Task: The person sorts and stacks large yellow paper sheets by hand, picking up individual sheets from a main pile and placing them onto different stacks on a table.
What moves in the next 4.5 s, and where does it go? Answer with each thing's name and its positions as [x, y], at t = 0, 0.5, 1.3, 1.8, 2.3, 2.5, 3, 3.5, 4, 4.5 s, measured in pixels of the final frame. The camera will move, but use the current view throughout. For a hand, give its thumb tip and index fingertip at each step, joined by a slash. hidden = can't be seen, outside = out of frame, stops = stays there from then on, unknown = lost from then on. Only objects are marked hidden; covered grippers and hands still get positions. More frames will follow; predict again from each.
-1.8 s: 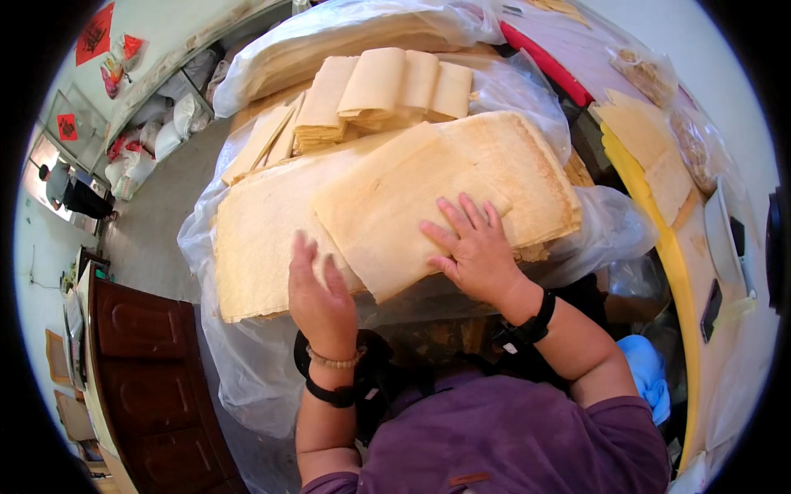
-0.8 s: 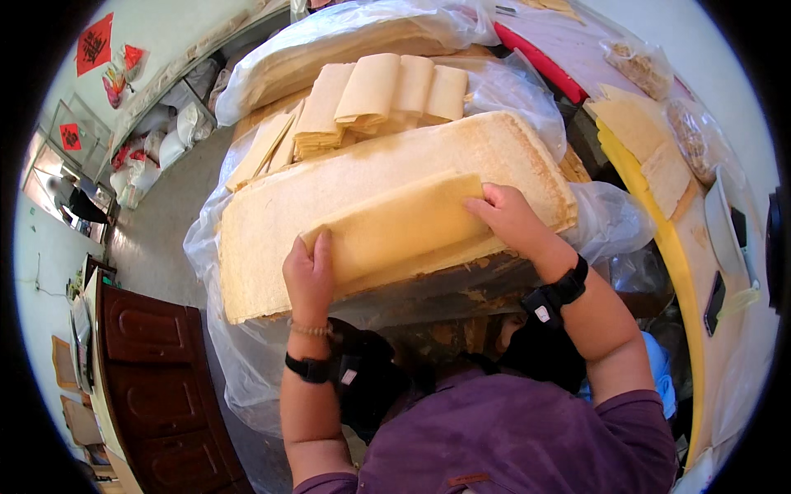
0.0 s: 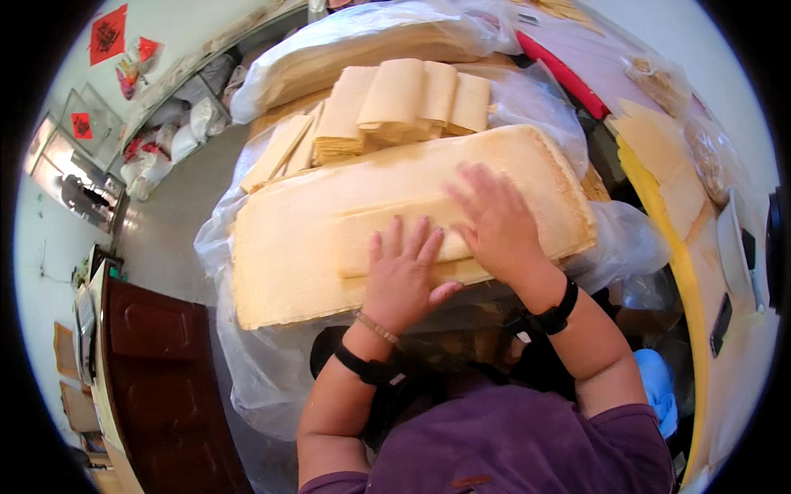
folded yellow sheet: [414, 235] [422, 228] [299, 134] stops
left hand: [456, 280]/[436, 228] [384, 260]/[394, 231] [320, 161]/[314, 154] [473, 365]/[490, 354] [433, 350]/[432, 340] [438, 351]/[435, 345] [442, 356]/[440, 343] [438, 349]/[436, 343] [443, 346]/[441, 338] [443, 343]/[439, 337]
right hand: [465, 209]/[471, 174] [513, 202]/[508, 176] [534, 209]/[534, 178] [522, 200]/[527, 172] [521, 198]/[525, 178] [527, 200]/[530, 180] [530, 199]/[533, 182] stops

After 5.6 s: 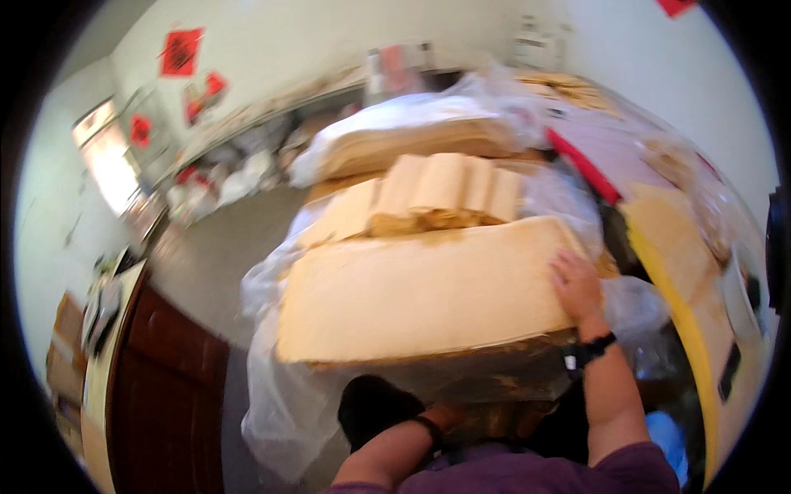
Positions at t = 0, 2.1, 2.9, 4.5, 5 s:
left hand: [462, 418]/[462, 414] [404, 386]/[399, 370] stops
right hand: [557, 276]/[555, 263] [566, 252]/[564, 243] stops

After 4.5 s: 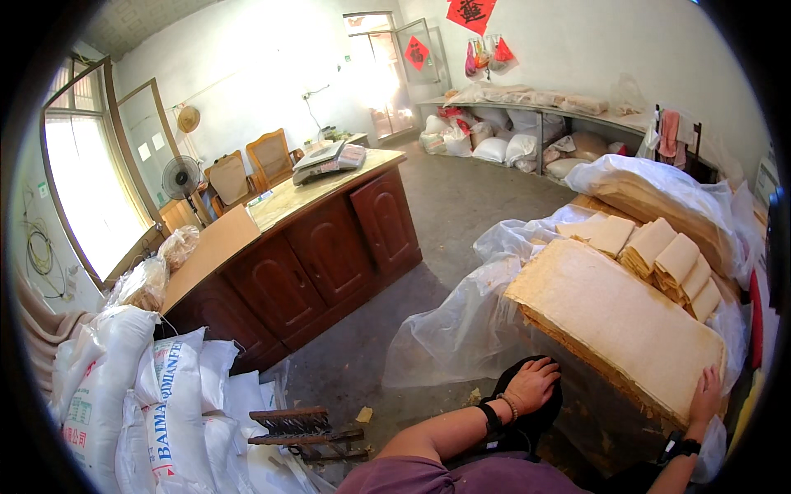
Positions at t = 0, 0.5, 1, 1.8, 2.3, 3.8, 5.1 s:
right hand: [705, 379]/[708, 371] [705, 379]/[708, 371] [705, 380]/[708, 371] [702, 384]/[707, 375] [696, 379]/[699, 372] [516, 409]/[506, 394] [535, 403]/[537, 400]

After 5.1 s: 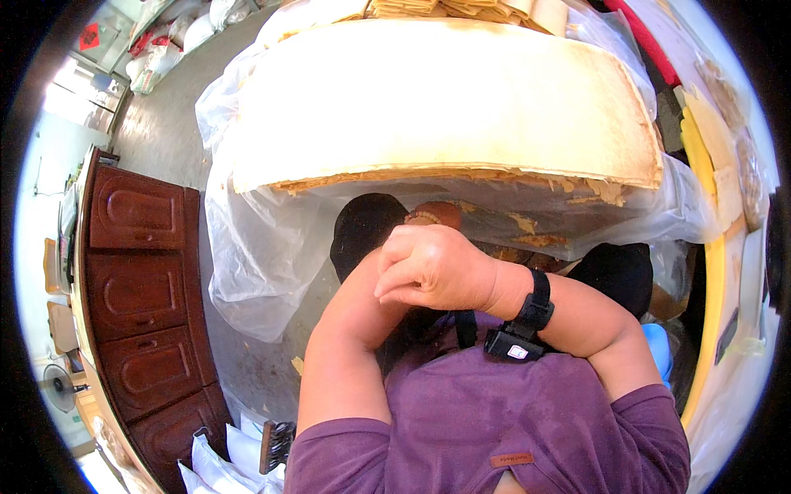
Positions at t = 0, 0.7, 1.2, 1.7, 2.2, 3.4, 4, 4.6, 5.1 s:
left hand: [448, 231]/[445, 228] [451, 228]/[447, 223] [453, 228]/[443, 222] [450, 236]/[439, 228] [449, 240]/[437, 230] [443, 212]/[439, 204] [289, 161]/[312, 182] [390, 160]/[376, 180] [602, 166]/[610, 147]
right hand: [390, 293]/[388, 290] [411, 253]/[417, 249] [459, 221]/[473, 217] [415, 268]/[414, 263] [412, 250]/[425, 248] [528, 195]/[517, 201] [637, 175]/[615, 189] [635, 177]/[622, 186] [624, 170]/[613, 180]

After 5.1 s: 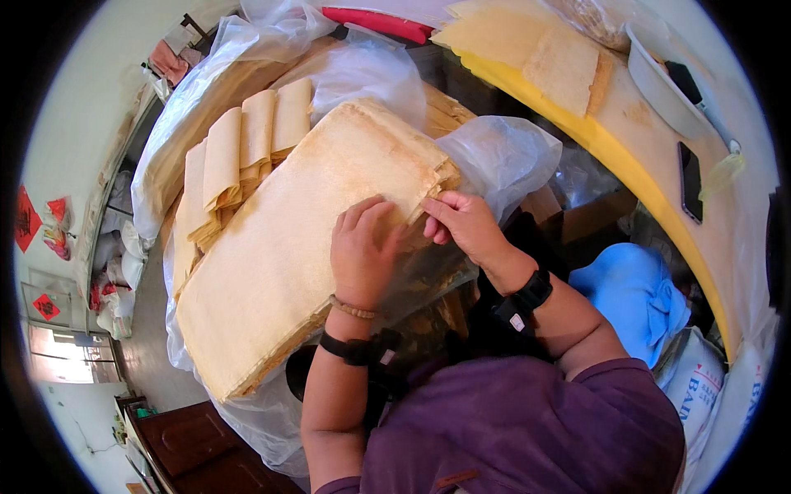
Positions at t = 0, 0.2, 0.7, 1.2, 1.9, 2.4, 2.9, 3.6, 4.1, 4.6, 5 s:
large yellow sheet: [303, 241] [303, 241] [301, 240] [302, 239] [298, 240] [295, 243] [300, 239] [296, 242] [288, 228] [297, 227] [280, 234]
left hand: [395, 226]/[387, 205] [394, 224]/[389, 211] [394, 215]/[395, 209] [405, 212]/[405, 206] [406, 203]/[397, 194] [355, 185]/[362, 189] [389, 187]/[379, 193] [274, 191]/[279, 196] [236, 235]/[236, 233] [366, 275]/[341, 238] [326, 296]/[314, 280]
right hand: [424, 198]/[425, 215] [423, 200]/[422, 216] [423, 198]/[421, 217] [438, 186]/[436, 192] [418, 184]/[416, 190] [431, 177]/[429, 184] [437, 178]/[436, 184] [377, 206]/[373, 193] [341, 200]/[334, 159] [336, 312]/[339, 291] [264, 204]/[277, 224]

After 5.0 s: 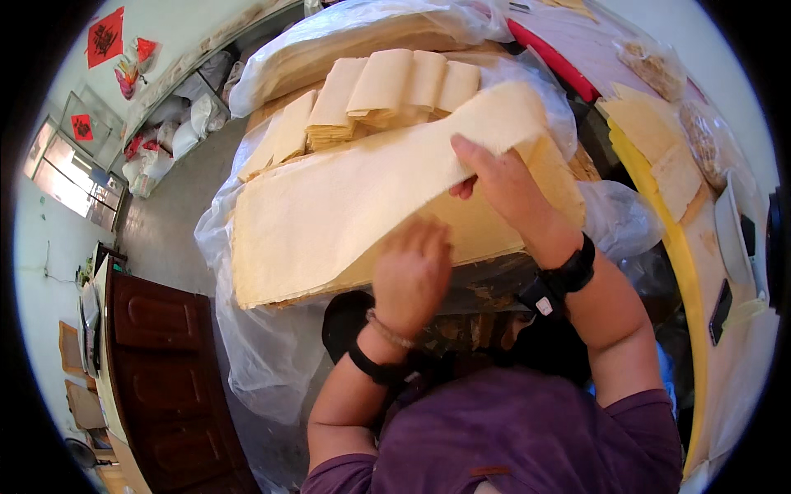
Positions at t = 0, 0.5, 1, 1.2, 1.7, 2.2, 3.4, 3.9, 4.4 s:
large yellow sheet: [383, 179] [372, 73] [478, 154] [456, 193] [406, 197] [395, 204] stops
narrow yellow sheet piece with orange edge: [679, 180] [679, 180] [679, 180] [679, 180] [679, 180] [679, 180] [426, 247] [393, 209] [407, 204]
left hand: [442, 250]/[442, 230] [311, 200]/[307, 191] [258, 207]/[289, 195] [263, 249]/[268, 239] [286, 308]/[291, 307] [243, 271]/[218, 270] [364, 286]/[369, 281] [386, 262]/[396, 271] [325, 299]/[341, 299]
right hand: [459, 138]/[449, 163] outside [654, 10]/outside [587, 133]/[572, 129] [547, 182]/[527, 182] [651, 189]/[659, 173] [495, 188]/[484, 181] [427, 218]/[423, 183] [424, 236]/[412, 207]

